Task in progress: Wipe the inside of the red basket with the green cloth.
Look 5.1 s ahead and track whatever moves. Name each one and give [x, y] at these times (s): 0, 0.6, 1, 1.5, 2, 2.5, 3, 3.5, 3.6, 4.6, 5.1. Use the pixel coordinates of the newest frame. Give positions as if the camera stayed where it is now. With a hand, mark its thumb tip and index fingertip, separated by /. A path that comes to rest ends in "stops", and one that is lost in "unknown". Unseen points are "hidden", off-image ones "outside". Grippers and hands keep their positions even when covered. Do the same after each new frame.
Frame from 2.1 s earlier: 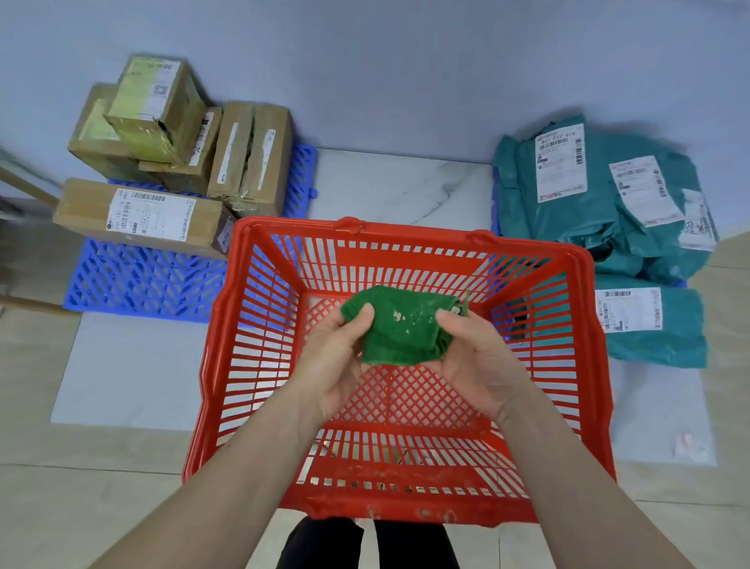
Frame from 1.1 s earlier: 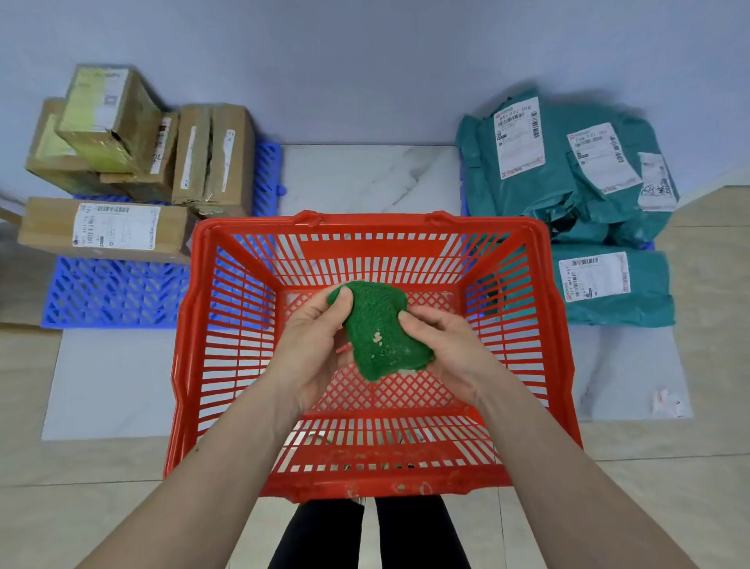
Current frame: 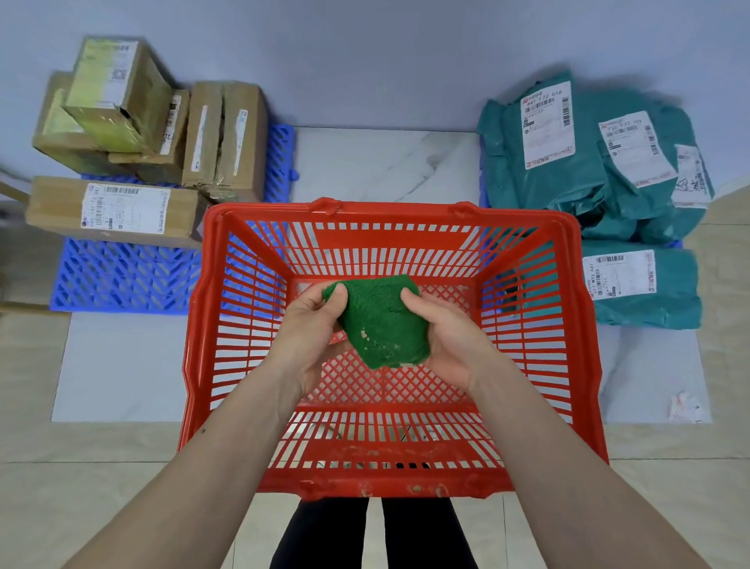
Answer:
green cloth: [382, 320] [409, 367] [383, 399] [379, 402] [339, 430] [408, 442] [447, 441] [392, 448] [439, 446] [414, 441] [456, 443]
left hand: [345, 287]/[359, 289] [351, 369]/[341, 353] [328, 460]/[326, 409] [342, 376]/[332, 341] [355, 359]/[341, 334] [360, 364]/[345, 339] [363, 367]/[346, 340] [364, 368]/[345, 343] [364, 368]/[345, 343] [363, 367]/[344, 341] [368, 363]/[344, 341]
right hand: [393, 297]/[384, 297] [403, 365]/[400, 353] [370, 398]/[366, 388] [364, 404]/[359, 393] [345, 439]/[323, 430] [429, 462]/[394, 455] [450, 452]/[427, 451] [402, 460]/[372, 454] [452, 460]/[421, 457] [415, 450]/[389, 451] [454, 450]/[428, 453]

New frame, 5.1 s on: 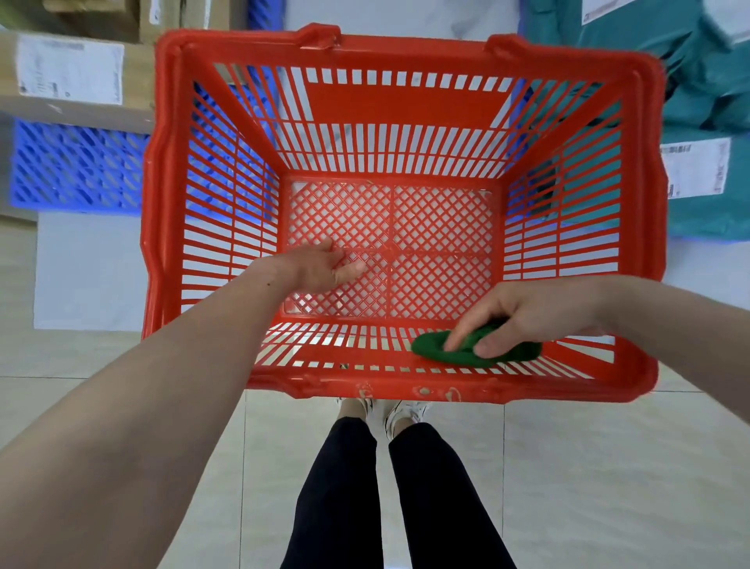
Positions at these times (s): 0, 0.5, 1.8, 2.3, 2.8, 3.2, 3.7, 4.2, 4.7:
green cloth: [473, 346] [384, 377] [496, 338] [474, 313] [469, 303] [515, 325] [490, 446] [463, 487] [445, 457]
left hand: [372, 265]/[346, 249] [315, 414]/[339, 371] [309, 410]/[344, 342] [411, 250]/[444, 265] [396, 251]/[408, 275] [428, 253]/[474, 303] [413, 389]/[420, 375] [410, 385]/[417, 372] [412, 384]/[411, 360]
right hand: [471, 354]/[440, 356] [370, 377]/[354, 373] [493, 333]/[457, 342] [509, 255]/[457, 271] [507, 256]/[546, 247] [498, 307]/[519, 258] [497, 405]/[523, 382] [458, 447]/[484, 416] [453, 411]/[462, 390]

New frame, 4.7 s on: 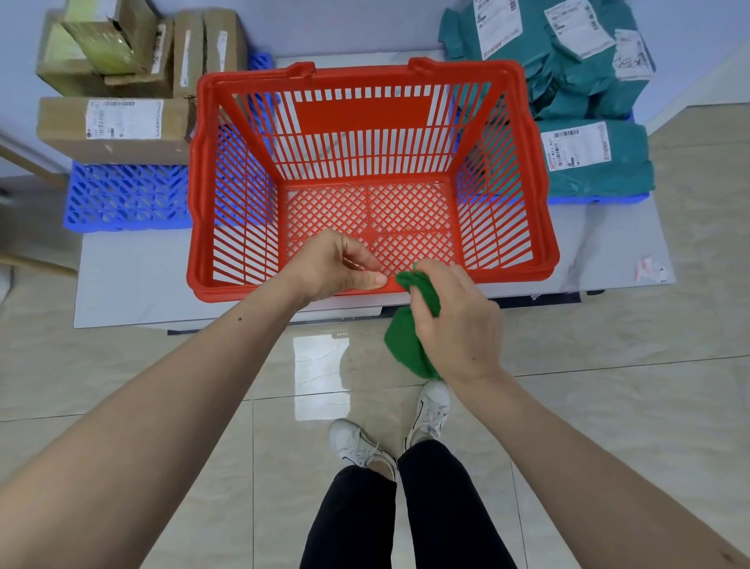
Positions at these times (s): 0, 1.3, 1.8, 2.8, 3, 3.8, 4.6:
green cloth: [414, 325] [428, 349] [432, 339] [417, 334] [434, 313] [359, 279] [337, 182]
left hand: [386, 282]/[384, 270] [389, 280]/[383, 267] [389, 279]/[385, 265] [386, 279]/[382, 262] [386, 276]/[367, 264] [316, 232]/[305, 259] [347, 265]/[338, 233]
right hand: [415, 290]/[418, 270] [426, 328]/[435, 289] [431, 318]/[438, 287] [411, 311]/[416, 285] [421, 283]/[430, 254] [343, 257]/[355, 254] [334, 176]/[325, 164]

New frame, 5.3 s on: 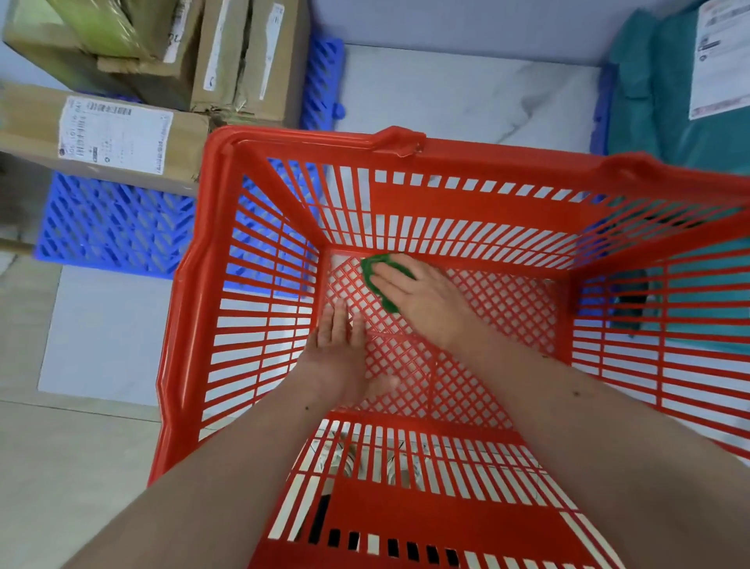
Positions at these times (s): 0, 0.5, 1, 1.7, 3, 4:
green cloth: [384, 280] [395, 305] [474, 298] [348, 296] [465, 316] [477, 307]
left hand: [396, 380]/[358, 307] [394, 377]/[360, 307] [395, 379]/[358, 306] [383, 244]/[451, 161] [373, 292]/[453, 188] [415, 347]/[454, 263]
right hand: [411, 299]/[373, 267] [408, 343]/[386, 302] [469, 314]/[486, 275] [354, 303]/[334, 265] [499, 342]/[458, 319] [470, 342]/[457, 302]

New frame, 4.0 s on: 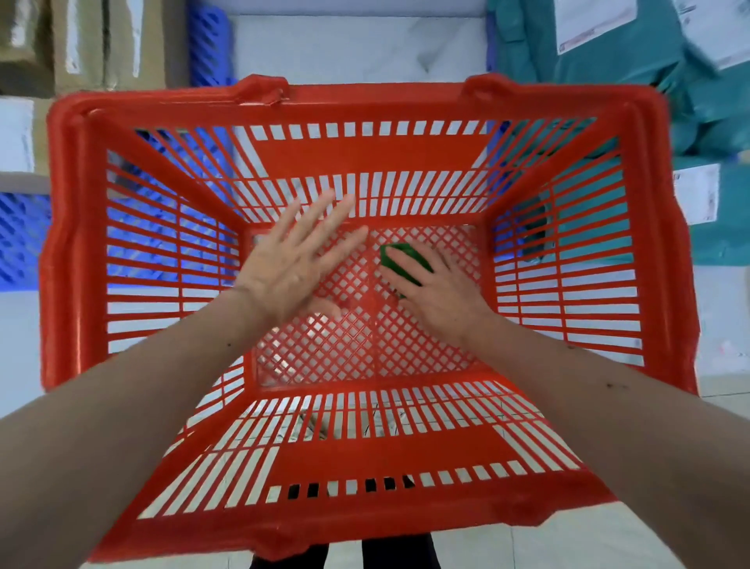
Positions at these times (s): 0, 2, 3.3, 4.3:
green cloth: [404, 264] [452, 315] [417, 305] [479, 355]
left hand: [346, 310]/[366, 221] [348, 326]/[358, 256] stops
right hand: [403, 299]/[384, 262] [442, 315]/[439, 304] [423, 302]/[435, 270] [476, 344]/[457, 322]

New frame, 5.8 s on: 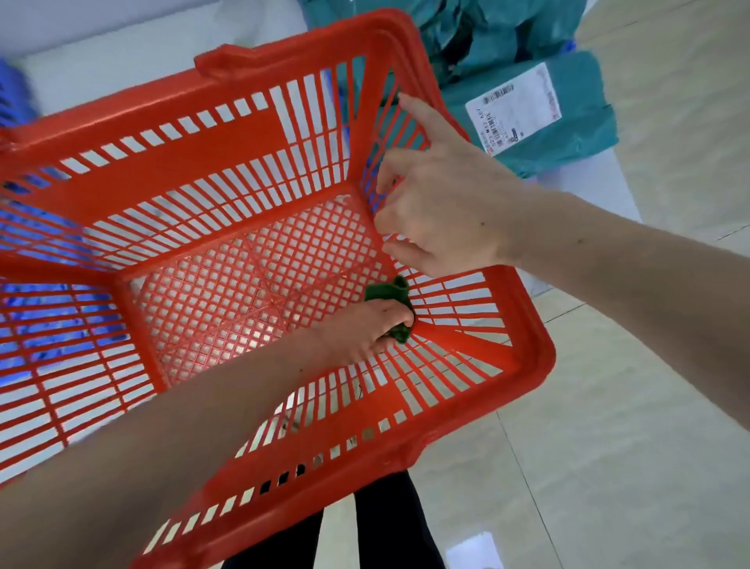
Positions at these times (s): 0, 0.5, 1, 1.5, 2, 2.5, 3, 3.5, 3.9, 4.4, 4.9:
green cloth: [390, 307] [339, 285] [342, 292] [276, 280] [245, 331] [261, 348] [289, 306] [319, 310] [417, 303] [426, 268] [360, 270]
red plastic basket: [264, 293] [264, 293] [264, 293] [264, 293] [264, 293] [264, 293] [264, 293] [264, 293] [262, 300] [265, 294] [153, 326]
left hand: [394, 341]/[411, 322] [327, 308]/[350, 291] [339, 333]/[361, 302] [287, 311]/[263, 257] [213, 356]/[183, 289] [204, 344]/[186, 292] [194, 346]/[163, 297] [76, 371]/outside outside outside outside

